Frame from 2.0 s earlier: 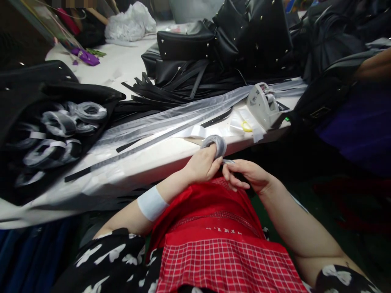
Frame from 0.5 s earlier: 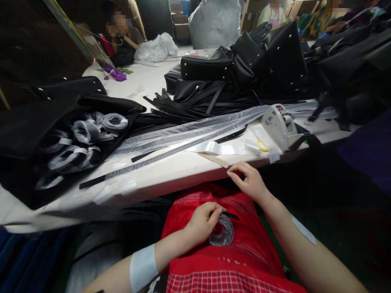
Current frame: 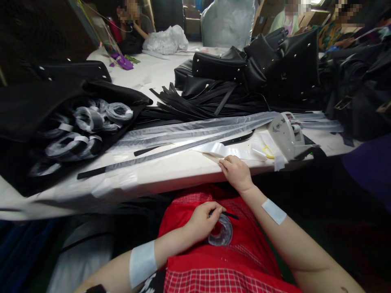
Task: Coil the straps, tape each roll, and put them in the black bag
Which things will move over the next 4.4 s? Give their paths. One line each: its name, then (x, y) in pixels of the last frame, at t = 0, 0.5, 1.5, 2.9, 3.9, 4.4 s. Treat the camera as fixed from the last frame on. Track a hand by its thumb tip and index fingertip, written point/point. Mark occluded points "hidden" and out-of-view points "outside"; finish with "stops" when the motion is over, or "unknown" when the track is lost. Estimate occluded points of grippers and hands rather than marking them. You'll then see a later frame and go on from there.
coiled black strap in clear sleeve: (220, 230) (219, 231) (216, 235) (226, 236) (220, 234) (220, 234)
white paper strip: hidden (219, 153) (222, 235) (231, 222) (220, 227) (221, 231)
left hand: (221, 208)/(226, 213) (221, 209)/(225, 214) (221, 214)/(226, 218) (231, 229)/(229, 227) (217, 229)/(216, 216) (220, 231)/(221, 217)
right hand: (221, 164)/(220, 165) (223, 162)/(223, 164) (229, 233)/(234, 236) (224, 221)/(223, 221) (220, 223)/(216, 220) (220, 229)/(219, 224)

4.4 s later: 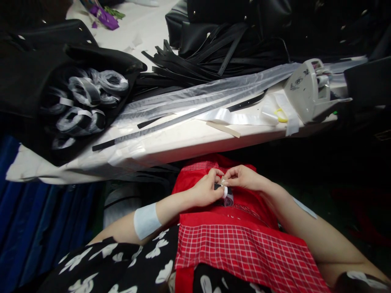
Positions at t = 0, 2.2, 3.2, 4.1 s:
coiled black strap in clear sleeve: (224, 192) (217, 174) (223, 151) (202, 147)
white paper strip: (225, 190) (220, 168) (225, 147) (192, 149)
left hand: (224, 190)/(225, 179) (222, 158)/(221, 164) (226, 146)/(224, 141) (178, 149)/(178, 140)

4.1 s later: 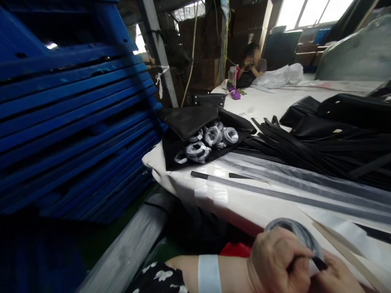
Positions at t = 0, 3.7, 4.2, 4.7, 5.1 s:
coiled black strap in clear sleeve: (294, 247) (229, 151) stops

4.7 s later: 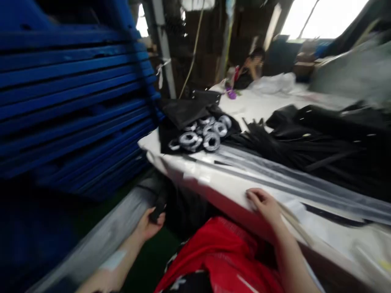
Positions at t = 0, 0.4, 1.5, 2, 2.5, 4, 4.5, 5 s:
black strap in clear sleeve: (278, 187) (278, 187) (278, 187) (278, 187) (278, 187) hidden hidden outside
smartphone: hidden (157, 209) (150, 168) (148, 144) (159, 146) hidden (157, 144) (157, 144)

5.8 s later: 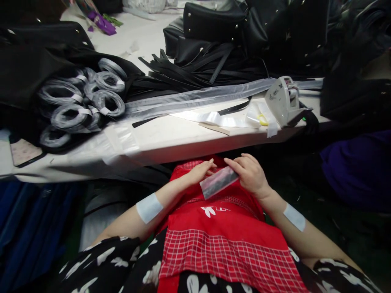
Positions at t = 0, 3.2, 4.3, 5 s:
black strap in clear sleeve: (220, 179) (243, 155) (252, 145) (224, 119)
left hand: (215, 161)/(219, 169) (225, 128)/(240, 134) (226, 152)/(220, 174) (196, 117)/(211, 124)
right hand: (234, 169)/(223, 162) (226, 187)/(224, 194) (253, 158)/(249, 156) (242, 157)/(236, 166)

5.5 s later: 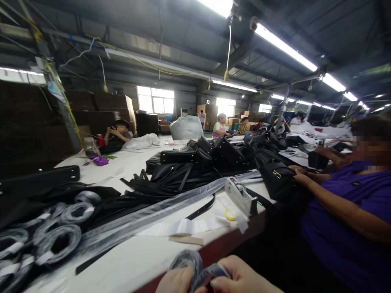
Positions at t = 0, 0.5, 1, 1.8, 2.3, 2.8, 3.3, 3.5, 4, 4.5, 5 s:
black strap in clear sleeve: (191, 270) (196, 280) outside outside outside outside outside outside outside outside outside
white paper strip: hidden hidden hidden hidden hidden (187, 229) outside outside outside hidden hidden
right hand: (210, 285)/outside (209, 284)/outside outside outside (188, 243)/(187, 241) (188, 236)/(192, 239) outside outside outside outside outside

